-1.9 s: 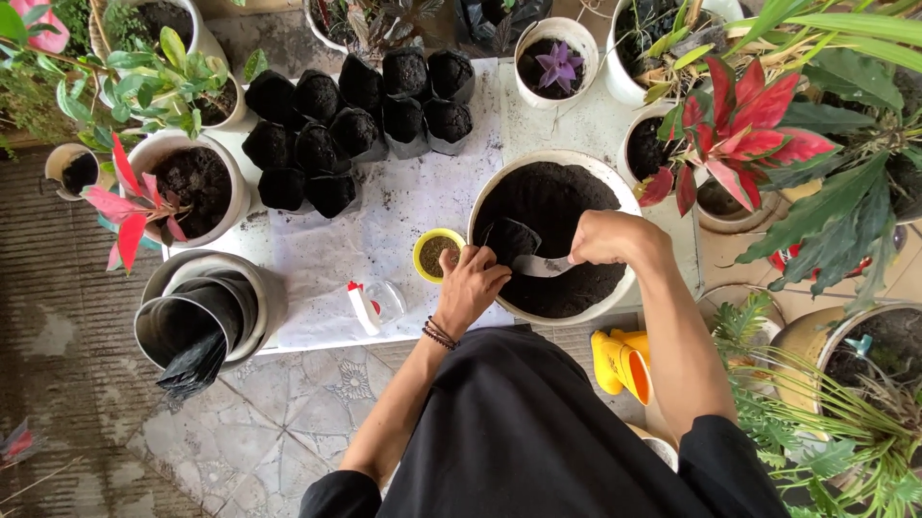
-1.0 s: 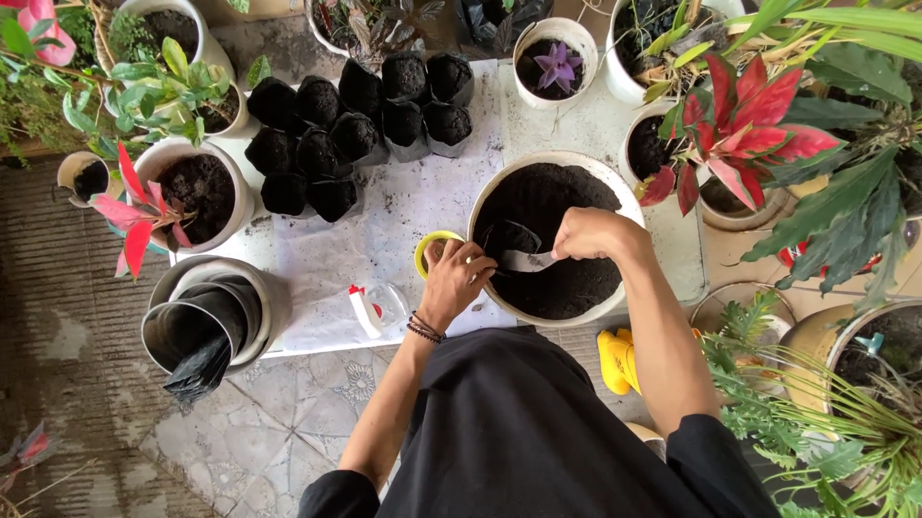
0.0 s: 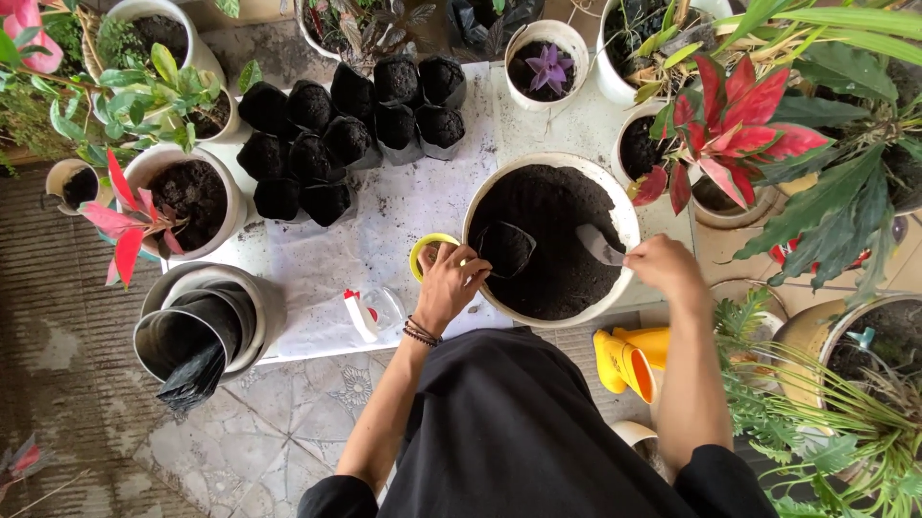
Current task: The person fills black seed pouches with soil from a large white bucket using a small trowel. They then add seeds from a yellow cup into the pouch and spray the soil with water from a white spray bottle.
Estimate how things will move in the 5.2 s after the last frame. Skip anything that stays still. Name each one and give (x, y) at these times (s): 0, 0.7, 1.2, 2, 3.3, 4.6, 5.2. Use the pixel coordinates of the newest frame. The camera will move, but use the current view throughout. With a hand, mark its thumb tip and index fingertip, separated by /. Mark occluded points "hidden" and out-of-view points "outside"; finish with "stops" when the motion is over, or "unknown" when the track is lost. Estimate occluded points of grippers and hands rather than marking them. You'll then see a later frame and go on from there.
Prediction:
small metal trowel: (606, 252) (561, 239) (586, 243) (536, 257) (550, 268) (590, 242) (567, 246)
left hand: (488, 272)/(485, 269) (487, 272)/(485, 269) (489, 270)/(484, 269) (490, 270)/(485, 267) (488, 270)/(482, 268) (446, 287)/(450, 279) (437, 291)/(439, 289)
right hand: (627, 262)/(627, 267) (572, 247)/(572, 249) (610, 264)/(608, 260) (570, 282)/(576, 304) (590, 280)/(589, 286) (615, 258)/(615, 255) (583, 263)/(586, 258)

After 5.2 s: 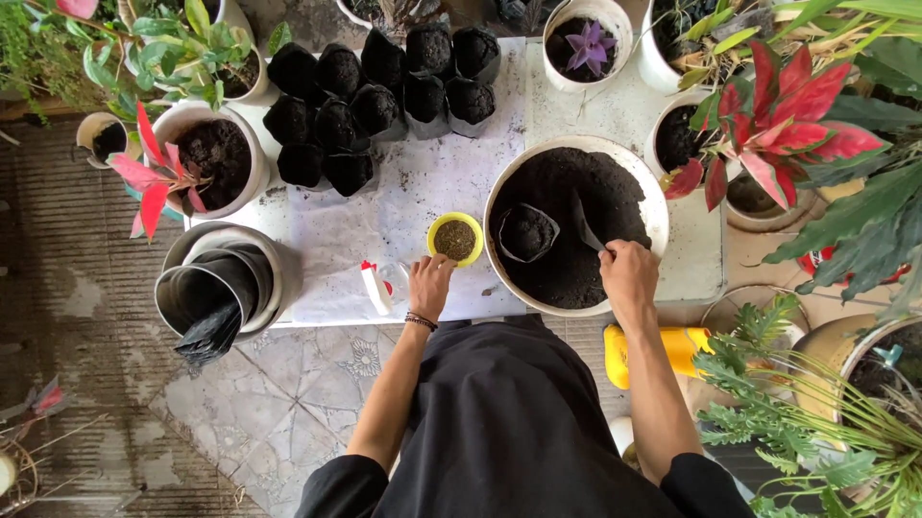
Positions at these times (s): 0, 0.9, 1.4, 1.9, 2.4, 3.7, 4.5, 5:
small metal trowel: (589, 233) (607, 261) stops
yellow cup of seeds: (455, 239) (492, 244) (523, 238) (524, 238) (527, 242) (452, 274) stops
left hand: (451, 270)/(453, 267) (471, 284)/(480, 288) (504, 282)/(508, 285) (504, 283)/(510, 284) (505, 287)/(510, 290) (440, 315)/(448, 317) (444, 307)/(453, 306) (447, 305)/(455, 304)
right hand: (603, 252)/(607, 247) (524, 241)/(512, 232) (525, 264)/(529, 268) (516, 262)/(522, 269) (515, 265)/(518, 273) (533, 230)/(529, 232) stops

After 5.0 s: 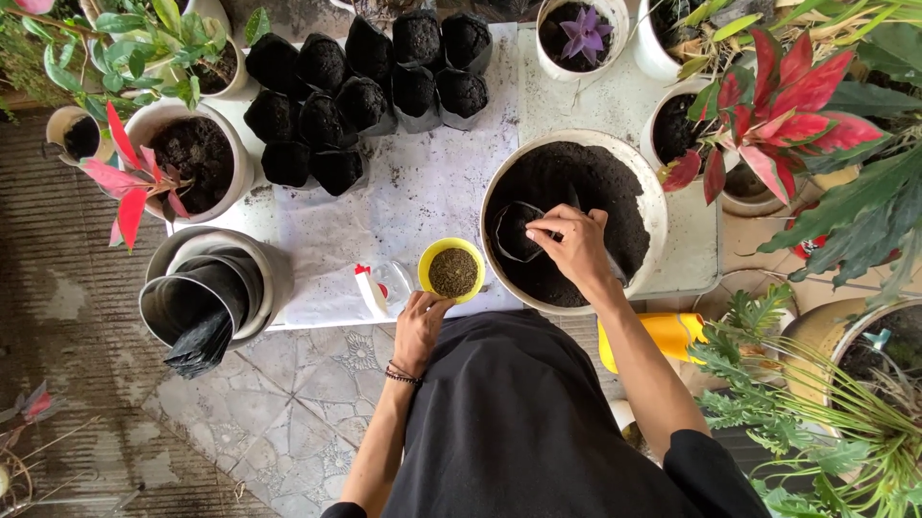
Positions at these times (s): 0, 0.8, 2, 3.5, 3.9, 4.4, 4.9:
yellow cup of seeds: (451, 270) (454, 271) (461, 264) (490, 291) stops
left hand: (445, 305)/(453, 304) (454, 297)/(458, 299) (462, 287)/(465, 290) (480, 262)/(485, 257) (504, 221)/(493, 218) (490, 228)/(490, 215) (501, 218)/(498, 217)
right hand: (528, 231)/(527, 230) (530, 230)/(526, 230) (536, 243)/(527, 240) (559, 223)/(557, 209) (547, 224)/(548, 223) (553, 223)/(553, 228) (568, 226)/(572, 230)

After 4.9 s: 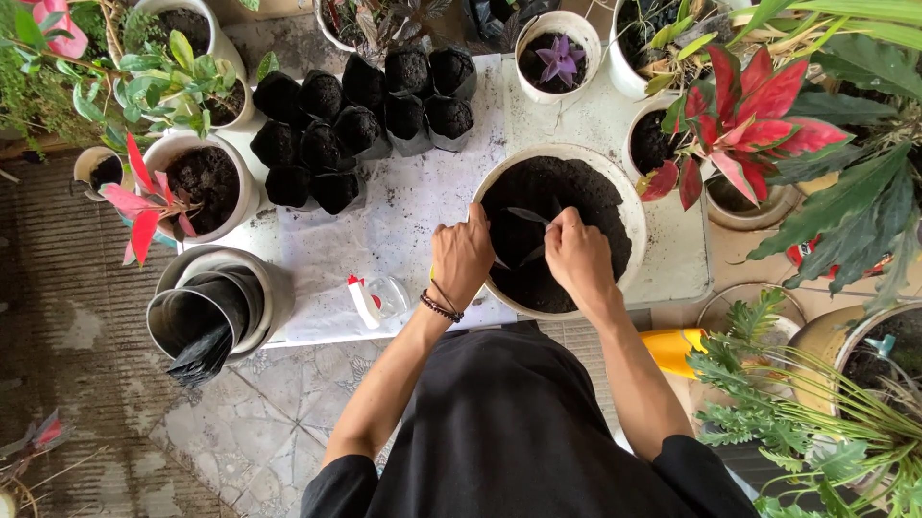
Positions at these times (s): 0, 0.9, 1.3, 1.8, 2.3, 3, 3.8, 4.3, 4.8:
black seed pouch: (517, 237) (524, 190) (526, 189) (526, 188) (526, 185) (526, 184) (516, 202) (507, 229) (509, 233)
left hand: (484, 226)/(481, 225) (487, 186)/(487, 176) (504, 182)/(484, 184) (503, 196)/(490, 209) (497, 190)/(488, 203) (496, 193)/(488, 202) (482, 213)/(478, 226) (476, 237)/(468, 248) (481, 242)/(472, 253)
right hand: (548, 232)/(553, 236) (561, 179)/(562, 185) (559, 181)/(559, 189) (555, 180)/(559, 191) (551, 184)/(557, 196) (550, 184)/(556, 192) (552, 200)/(554, 208) (537, 224)/(539, 233) (539, 229)/(541, 236)

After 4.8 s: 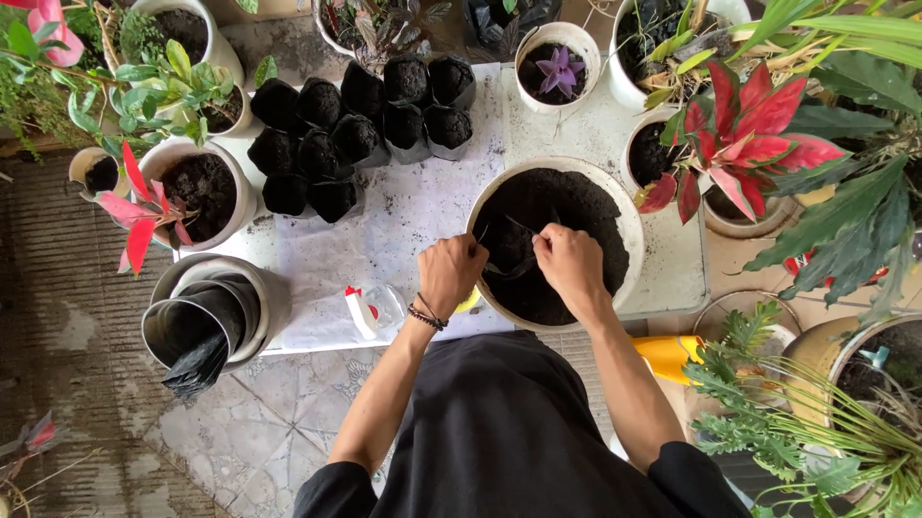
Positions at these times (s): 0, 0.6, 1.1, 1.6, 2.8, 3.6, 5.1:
black seed pouch: (507, 245) (519, 197) stops
white spray bottle with red nozzle: (370, 311) (370, 311) (370, 311) (370, 311) (370, 311) (377, 301) (475, 250)
left hand: (479, 253)/(470, 264) (489, 205)/(484, 214) (489, 198)/(481, 208) (484, 202)/(477, 212) (400, 369)/(350, 329) (392, 285)/(380, 271) (499, 246)/(499, 226)
right hand: (537, 241)/(539, 248) (547, 192)/(547, 198) (548, 194)/(547, 204) (543, 200)/(542, 210) (542, 193)/(543, 206) stops

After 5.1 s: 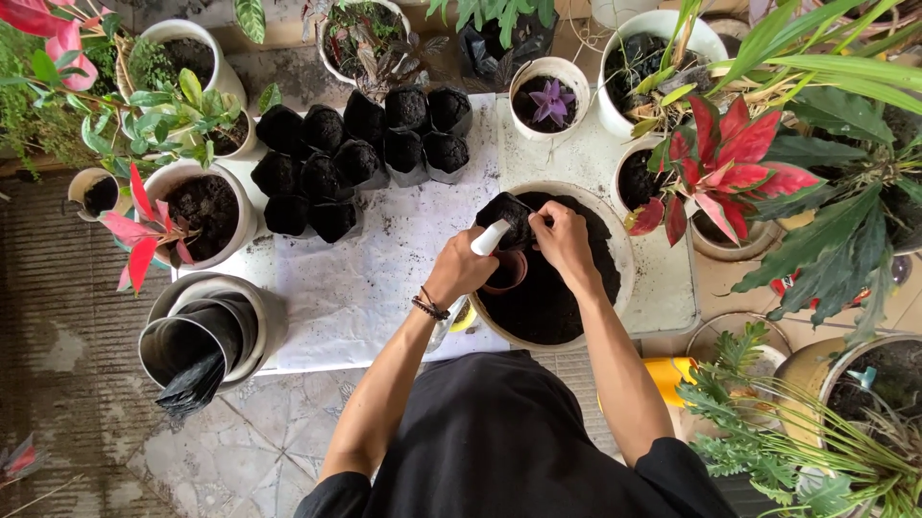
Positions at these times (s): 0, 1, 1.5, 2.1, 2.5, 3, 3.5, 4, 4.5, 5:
white spray bottle with red nozzle: (470, 270) (467, 265) (459, 279) (464, 276) (455, 275) (454, 254) (448, 259) (413, 289) (389, 332) (394, 330)
left hand: (492, 267)/(493, 247) (483, 254)/(488, 239) (480, 279)/(483, 260) (485, 276)/(490, 258) (471, 269)/(470, 255) (468, 252)/(469, 240) (460, 260)/(464, 250) (431, 287)/(435, 262) (407, 318)/(390, 310) (422, 322)/(392, 305)

